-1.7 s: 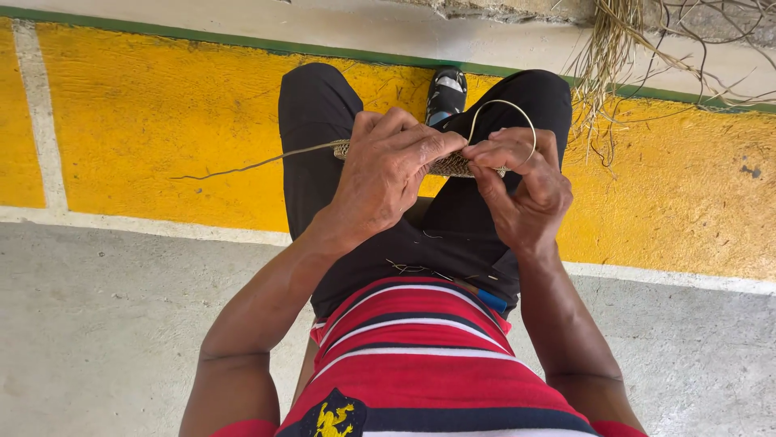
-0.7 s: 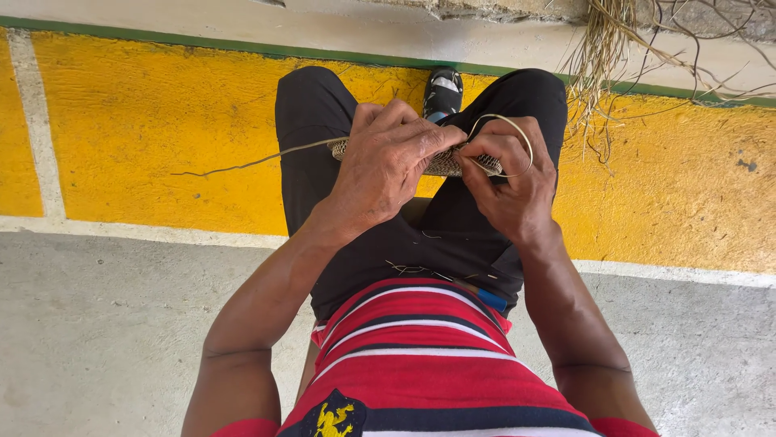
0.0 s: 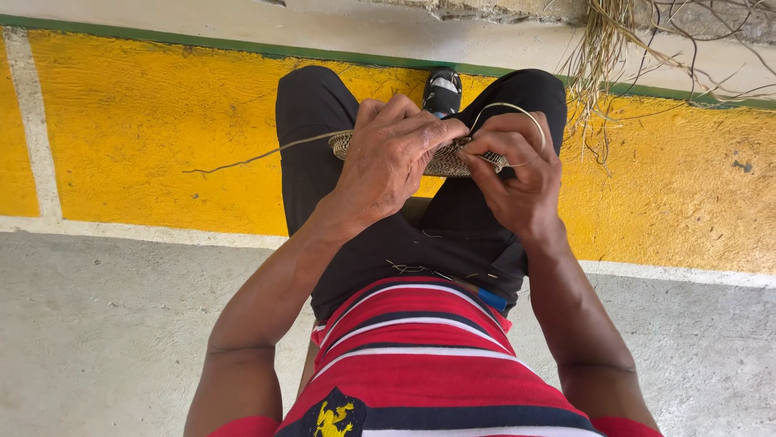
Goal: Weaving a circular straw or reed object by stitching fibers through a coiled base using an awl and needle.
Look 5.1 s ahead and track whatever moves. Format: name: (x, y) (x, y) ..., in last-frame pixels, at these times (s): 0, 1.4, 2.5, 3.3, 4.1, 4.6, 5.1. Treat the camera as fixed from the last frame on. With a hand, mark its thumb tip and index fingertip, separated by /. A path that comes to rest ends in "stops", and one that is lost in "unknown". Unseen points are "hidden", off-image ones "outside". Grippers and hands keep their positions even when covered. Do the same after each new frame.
round woven straw disc: (420, 155) (410, 167) (425, 169) (422, 173) (423, 176) (425, 174) (411, 191)
thin pale stitching fiber: (517, 108) (450, 121) (451, 128) (452, 132) (452, 134) (448, 133) (421, 202)
small wooden-handled knife: hidden hidden (472, 107) (470, 115) (470, 120) (559, 84) (494, 132)
left hand: (442, 147)/(464, 126) (441, 129)/(439, 138) (446, 120)/(452, 131) (440, 130)/(445, 150) (435, 136)/(442, 155) (436, 136)/(439, 157) (448, 127)/(444, 122)
right hand: (464, 154)/(477, 146) (501, 3)/outside (481, 122)/(464, 106) (480, 127)/(479, 107) (479, 129)/(479, 109) (547, 104)/(544, 90) (486, 121)/(475, 112)

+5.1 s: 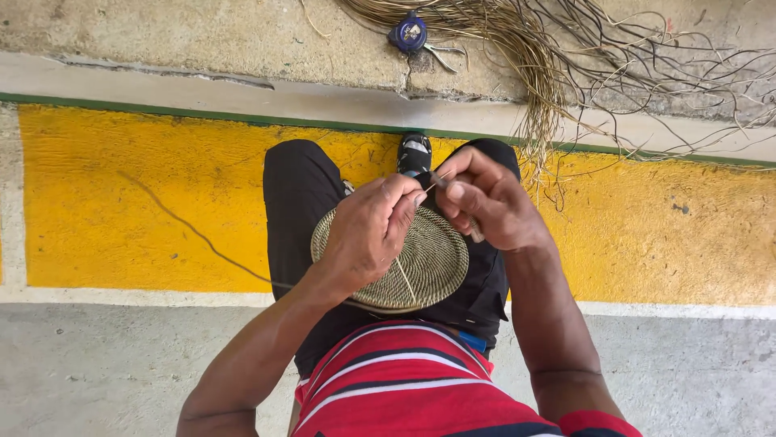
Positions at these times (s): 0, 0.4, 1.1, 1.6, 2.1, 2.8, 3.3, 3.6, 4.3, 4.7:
round woven straw disc: (390, 255) (390, 253) (395, 250) (377, 238) (384, 214) (405, 208) (398, 202) (399, 191) stops
thin pale stitching fiber: (400, 265) (400, 267) (393, 261) (431, 237) (493, 150) (416, 151) (474, 173) (458, 145) (487, 127) (487, 133)
small wooden-handled knife: (458, 205) (450, 176) (464, 140) (457, 56) (499, 70) stops
left hand: (420, 197)/(416, 192) (415, 197)/(410, 189) (391, 192)/(384, 185) (406, 253)/(402, 238) (472, 177)/(461, 163) (423, 202)/(428, 196) (419, 186)/(431, 174) (429, 155)/(441, 152) (423, 157)/(441, 151) (425, 161)/(438, 155)
right hand: (453, 189)/(443, 180) (463, 179)/(463, 159) (473, 147)/(466, 136) (451, 60)/(456, 53) (429, 260)/(424, 231) (436, 173)/(423, 184) (537, 160)/(521, 165) (491, 180)/(509, 165) (450, 170)/(460, 173) (440, 174)/(450, 171)

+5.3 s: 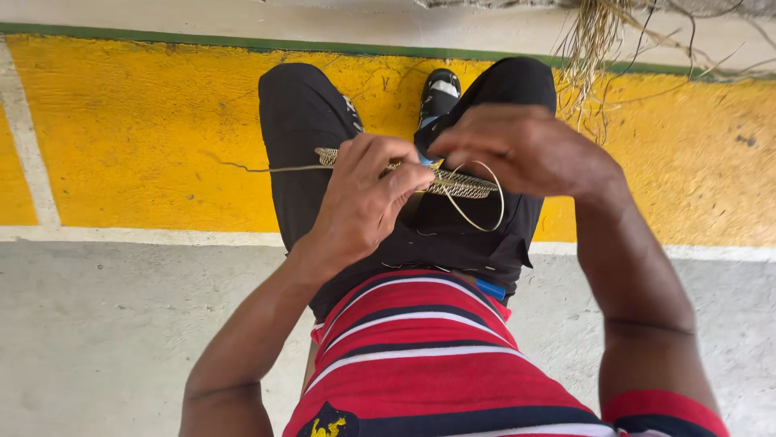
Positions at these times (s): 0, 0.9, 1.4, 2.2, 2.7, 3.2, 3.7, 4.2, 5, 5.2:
round woven straw disc: (407, 172) (407, 167) (413, 165) (416, 169) (411, 166) (409, 164) (408, 164) (414, 169) (427, 164) (425, 165)
thin pale stitching fiber: (495, 223) (481, 131) (460, 133) (476, 112) (488, 96) (492, 134) (492, 130) (459, 219) (436, 89) (435, 86)
left hand: (417, 187)/(430, 175) (434, 163)/(437, 155) (427, 173)/(464, 156) (424, 168)/(458, 149) (425, 164)/(451, 143) (426, 159)/(451, 138) (421, 163)/(453, 135) (422, 174)/(455, 152) (427, 166)/(459, 146) (422, 166)/(454, 145)
right hand: (458, 167)/(446, 150) (465, 124)/(469, 143) (470, 153)/(470, 139) unknown

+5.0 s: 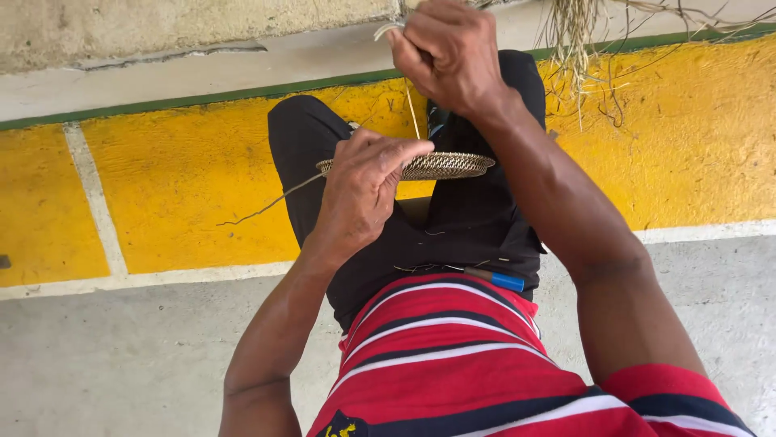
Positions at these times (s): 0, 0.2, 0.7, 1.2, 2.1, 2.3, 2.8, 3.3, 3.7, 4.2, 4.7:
thin pale stitching fiber: (409, 97) (404, 94) (460, 182) (454, 147) (451, 155) (447, 151) (438, 193) (413, 131) (399, 102) (429, 120) (446, 132)
left hand: (408, 167)/(430, 143) (404, 169)/(427, 144) (403, 167)/(420, 145) (411, 165)/(422, 145) (405, 168)/(424, 143) (406, 170)/(424, 147) (409, 173)/(425, 152) (408, 170)/(425, 150) (406, 168)/(419, 150) (406, 161)/(415, 142) (406, 161)/(415, 138)
right hand: (397, 31)/(429, 54) (388, 19)/(422, 50) (484, 190)/(473, 175) (437, 182)/(449, 176) (427, 172)/(434, 168) (431, 173)/(438, 163) (422, 137)/(421, 128) (399, 92)/(424, 101) (387, 34)/(417, 54) (452, 197)/(456, 171) (438, 164)/(445, 157)

